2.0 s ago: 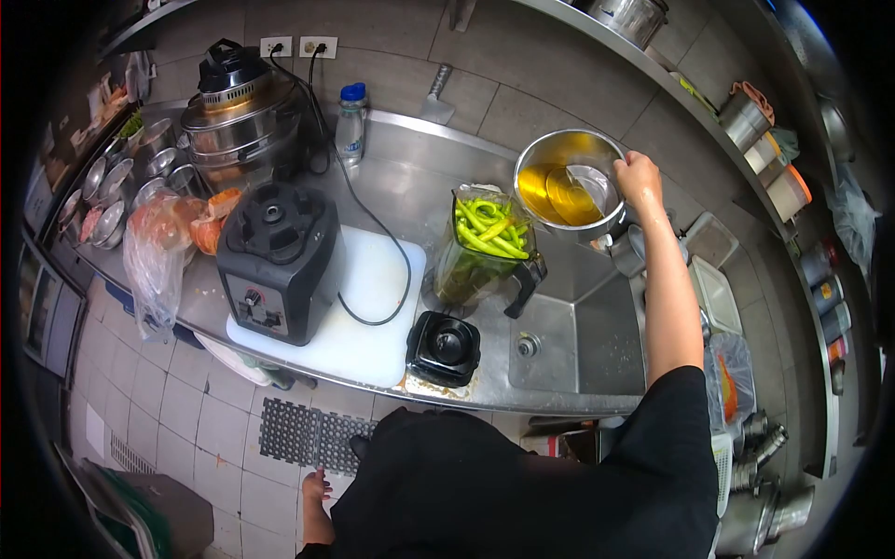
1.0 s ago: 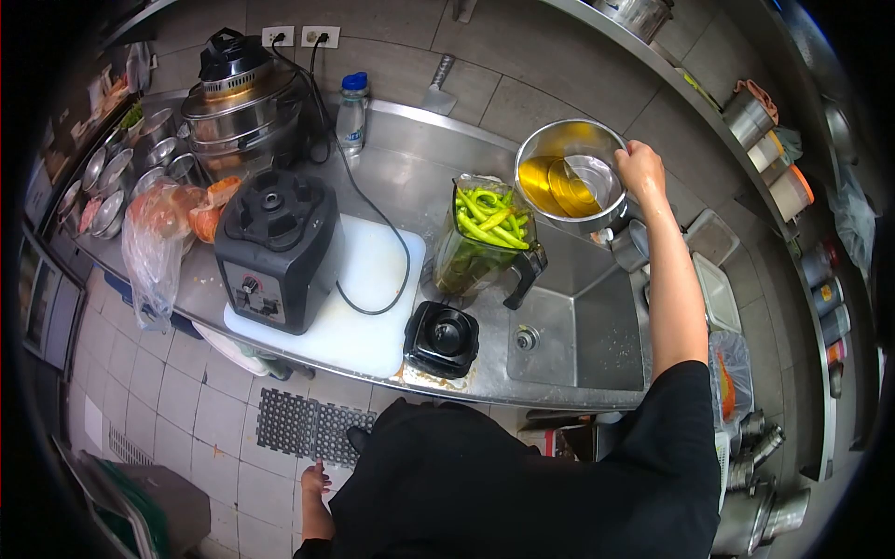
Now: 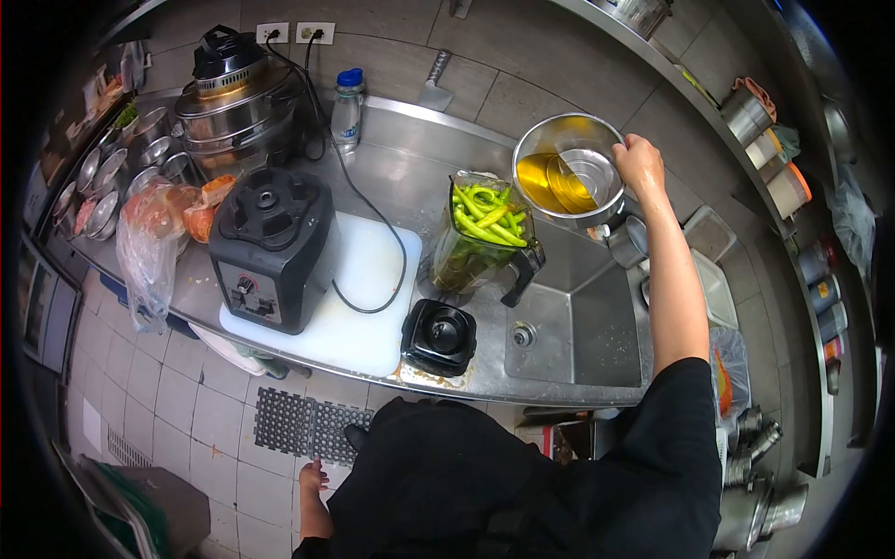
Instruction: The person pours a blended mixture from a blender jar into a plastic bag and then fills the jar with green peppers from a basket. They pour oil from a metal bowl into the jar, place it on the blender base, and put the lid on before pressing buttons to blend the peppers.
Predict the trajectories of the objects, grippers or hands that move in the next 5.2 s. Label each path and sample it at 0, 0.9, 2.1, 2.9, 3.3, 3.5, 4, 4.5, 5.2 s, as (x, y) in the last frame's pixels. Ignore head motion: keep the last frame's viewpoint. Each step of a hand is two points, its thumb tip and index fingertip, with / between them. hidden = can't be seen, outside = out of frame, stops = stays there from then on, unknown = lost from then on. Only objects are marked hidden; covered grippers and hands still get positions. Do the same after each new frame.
metal pot of oil: (569, 169) (573, 176) (483, 209) stops
clear blender jar with black handle: (477, 242) (477, 242) (474, 231) (357, 79) (237, 92) (233, 97) (243, 114) (246, 134) (246, 134)
black blender lid: (439, 335) (439, 335) (439, 335) (439, 335) (439, 335) (439, 335) (439, 335) (439, 335) (506, 264)
left hand: (318, 450)/(321, 461) (319, 451)/(320, 462) (445, 158)/(456, 180) outside outside/(232, 9) (213, 5)/(233, 19) (217, 32)/(239, 32) (331, 308)/(353, 275) (491, 217)/(472, 172)
right hand: (618, 141)/(625, 142) (620, 153)/(624, 159) (533, 265)/(525, 271) (404, 100)/(426, 89) (249, 80)/(277, 83) (227, 80)/(257, 82) (223, 117)/(258, 105) (482, 325)/(489, 337) (554, 260)/(565, 257)

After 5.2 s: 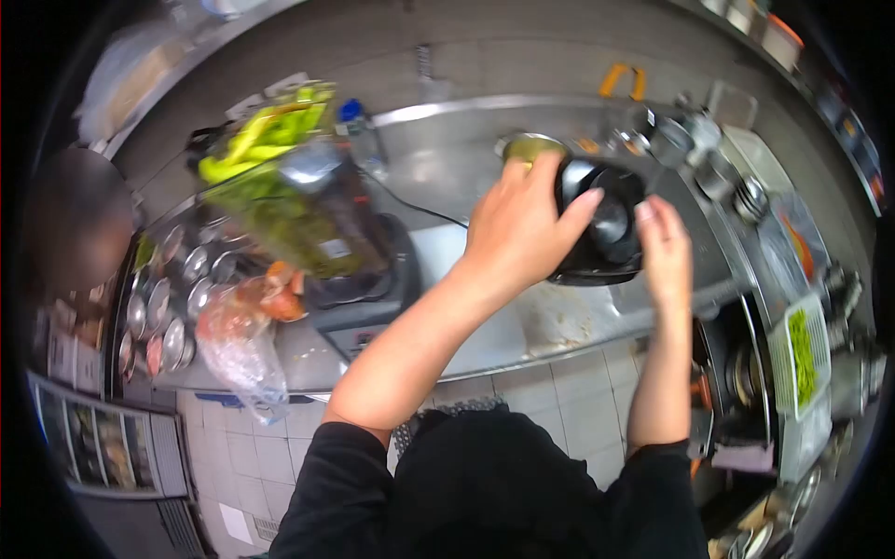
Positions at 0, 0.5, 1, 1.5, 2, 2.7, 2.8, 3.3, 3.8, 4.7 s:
black blender lid: (598, 221) (246, 66) (265, 101) (274, 104) (274, 114) (284, 109) (289, 106) (285, 108) (279, 112) (272, 114)
left hand: (592, 195)/(551, 159) (169, 43)/(180, 69) (194, 82)/(216, 92) (273, 32)/(279, 61) (281, 40)/(281, 71) (281, 58)/(297, 68) (287, 60)/(301, 75) (279, 56)/(300, 63) (271, 57)/(287, 73) (264, 66)/(283, 81)
right hand: (641, 205)/(644, 195) (248, 8)/(292, 33) (244, 53)/(297, 76) (247, 59)/(297, 89) (241, 63)/(302, 89) (393, 351)/(396, 362) (389, 350)/(394, 361) stops

